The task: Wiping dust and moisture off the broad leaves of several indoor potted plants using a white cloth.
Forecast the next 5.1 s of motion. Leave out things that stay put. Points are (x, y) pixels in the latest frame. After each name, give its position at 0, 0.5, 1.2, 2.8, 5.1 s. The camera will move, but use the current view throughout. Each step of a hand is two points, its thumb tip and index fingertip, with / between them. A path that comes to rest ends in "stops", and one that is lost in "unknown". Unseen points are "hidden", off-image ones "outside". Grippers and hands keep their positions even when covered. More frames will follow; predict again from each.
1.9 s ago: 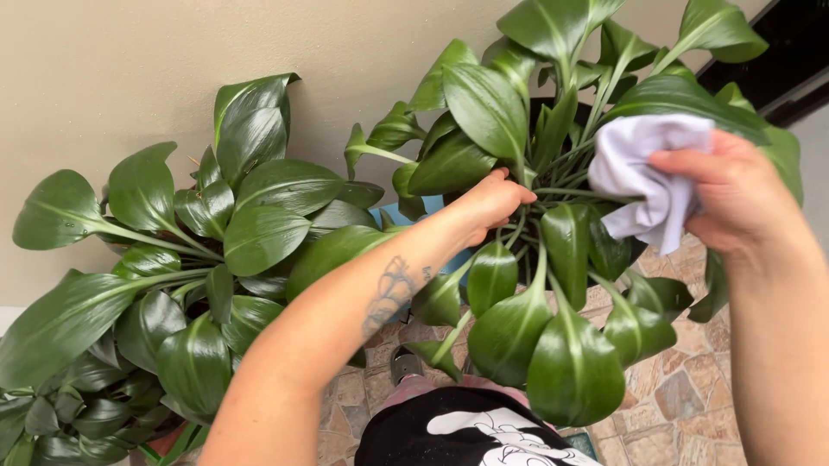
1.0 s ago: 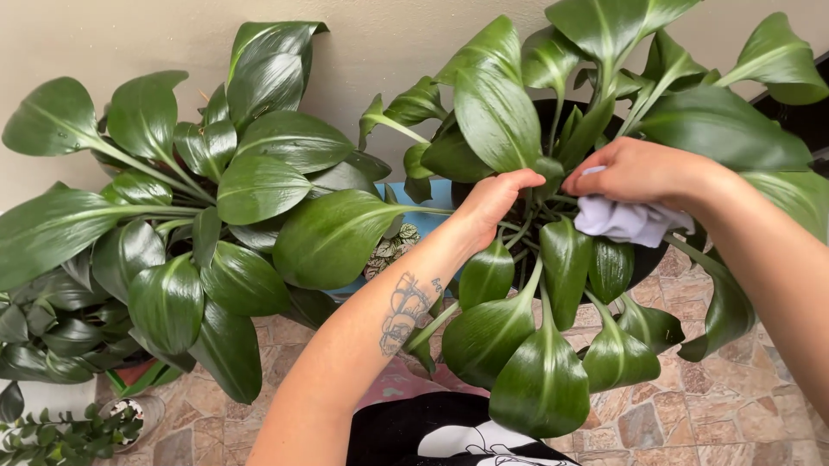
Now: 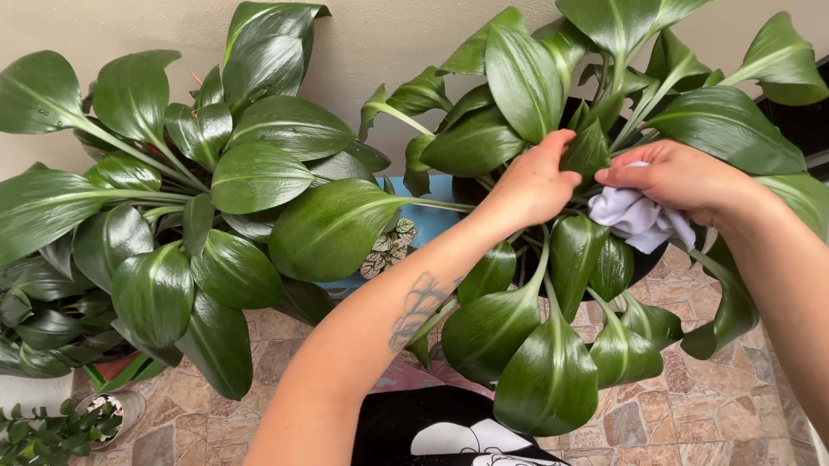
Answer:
white cloth: (637, 215) (630, 158) (609, 164) (566, 142) outside
left hand: (572, 171)/(565, 129) (583, 145)/(586, 171) (577, 167)/(594, 191) (539, 103)/(596, 153) (637, 174)/(654, 188)
right hand: (601, 176)/(610, 194) (660, 172)/(648, 140) (642, 192)/(612, 181) (593, 181)/(574, 173) outside

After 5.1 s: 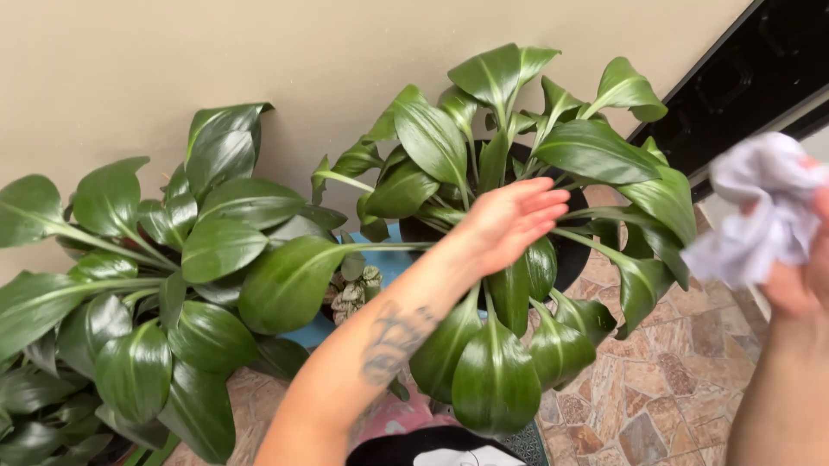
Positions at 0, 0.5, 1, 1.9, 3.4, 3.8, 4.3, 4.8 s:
white cloth: (758, 210) (576, 155) (680, 154) (628, 147) (628, 126) (731, 163) (713, 149) (531, 203)
left hand: (537, 180)/(558, 186) (581, 180)/(598, 169) (532, 151)/(593, 145) (534, 150)/(621, 145) (537, 132)/(625, 122) (539, 125)/(631, 126) (484, 165)/(543, 183) (314, 304)/(356, 275)
right hand: (807, 179)/(751, 159) (588, 164)/(572, 150) (702, 195)/(654, 185) (675, 179)/(618, 166) (648, 174)/(612, 138) (743, 191)/(723, 167) (740, 139)/(720, 106) (566, 165)/(523, 157)

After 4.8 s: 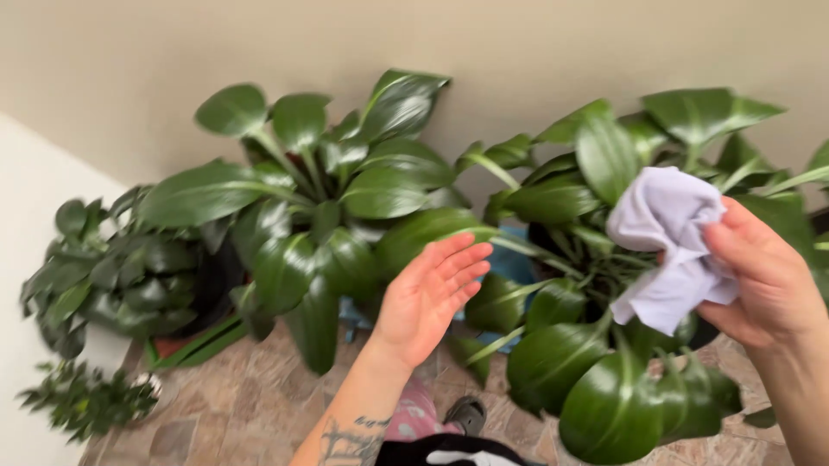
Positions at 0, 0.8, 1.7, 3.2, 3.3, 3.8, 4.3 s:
white cloth: (667, 246) (309, 401) (416, 359) (356, 185) (348, 188) (349, 210) (357, 300)
left hand: (428, 246)/(470, 240) (257, 370)/(266, 355) (310, 300)/(316, 283) (330, 210)/(361, 210) (334, 210)/(364, 207) (300, 206)/(362, 199) (294, 196)/(357, 200)
right hand: (726, 223)/(678, 201) (359, 363)/(342, 350) (430, 344)/(428, 307) (347, 167)/(351, 154) (339, 178)/(338, 163) (332, 229)/(337, 209) (360, 307)/(359, 285)

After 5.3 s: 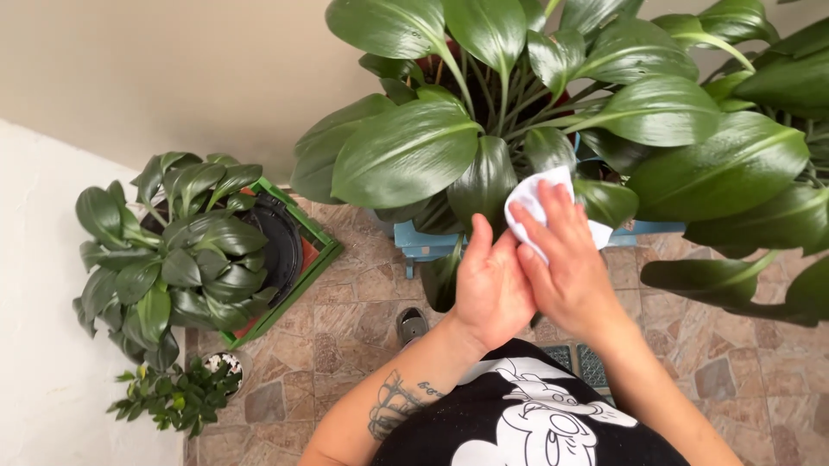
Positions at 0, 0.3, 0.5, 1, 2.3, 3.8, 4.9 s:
white cloth: (544, 207) (528, 257) (528, 313) (618, 323) (587, 229) (460, 236) (452, 281)
left hand: (476, 214)/(548, 202) (441, 203)/(532, 202) (444, 203)/(542, 209) (518, 254)/(533, 232) (500, 199)/(588, 185) (390, 277)/(445, 245) (387, 276)/(457, 240)
right hand: (527, 249)/(516, 206) (518, 303)/(505, 267) (565, 350)/(529, 326) (664, 318)/(627, 275) (576, 272)/(558, 242) (459, 280)/(438, 252) (468, 297)/(459, 251)

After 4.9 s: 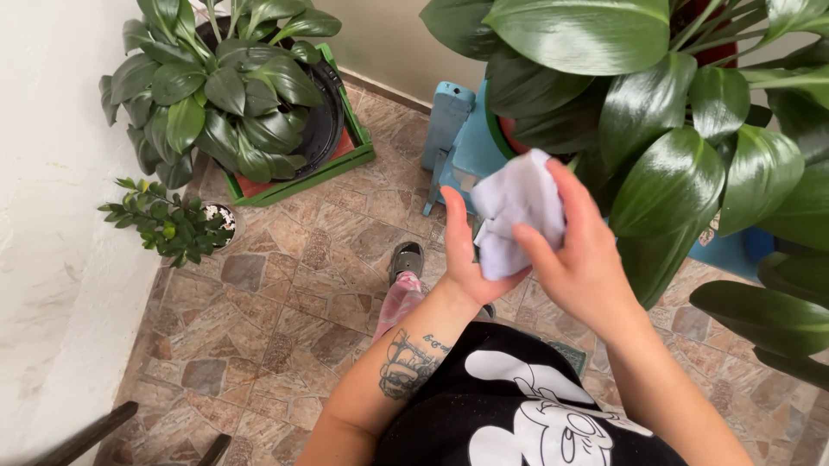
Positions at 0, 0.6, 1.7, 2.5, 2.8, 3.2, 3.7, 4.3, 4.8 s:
white cloth: (518, 211) (513, 225) (553, 232) (566, 233) (519, 235) (557, 246) (792, 93) (636, 90) (596, 197)
left hand: (439, 186)/(535, 177) (441, 190)/(518, 199) (532, 212)/(563, 191) (501, 218)/(487, 219) (500, 211)/(526, 201) (564, 238)/(575, 219) (596, 163)/(611, 155) (589, 75)/(656, 77) (557, 52)/(637, 66)
right hand: (529, 234)/(540, 183) (503, 270)/(493, 249) (591, 274)/(619, 181) (641, 219)/(556, 197) (572, 235)/(533, 217) (587, 249)/(557, 212) outside (631, 131)/(634, 96) (614, 225)/(599, 199)

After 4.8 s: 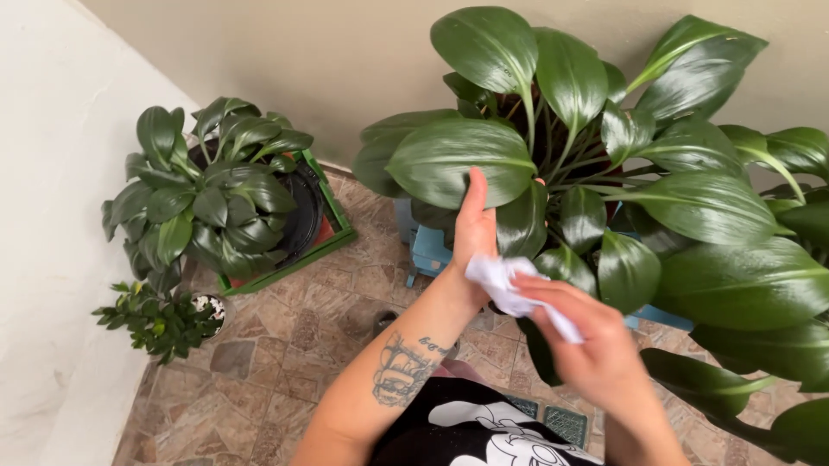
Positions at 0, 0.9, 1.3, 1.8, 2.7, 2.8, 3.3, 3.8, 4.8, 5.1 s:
white cloth: (516, 287) (506, 138) (458, 151) (406, 268) (546, 158) (530, 153) (423, 153) (413, 267) (570, 181) (544, 202)
left hand: (467, 168)/(534, 172) (441, 100)/(501, 119) (415, 108)/(492, 126) (404, 60)/(486, 100) (406, 109)/(460, 149) (394, 109)/(460, 141) (375, 122)/(469, 134) (365, 105)/(463, 123) (465, 192)/(489, 188) (494, 176)/(518, 185)
right hand: (534, 312)/(519, 289) (507, 156)/(509, 124) (424, 179)/(430, 141) (427, 255)/(410, 247) (544, 166)/(541, 159) (528, 169)/(523, 163) (420, 193)/(426, 154) (428, 288)/(414, 263) (598, 180)/(588, 166) (538, 189)/(534, 169)

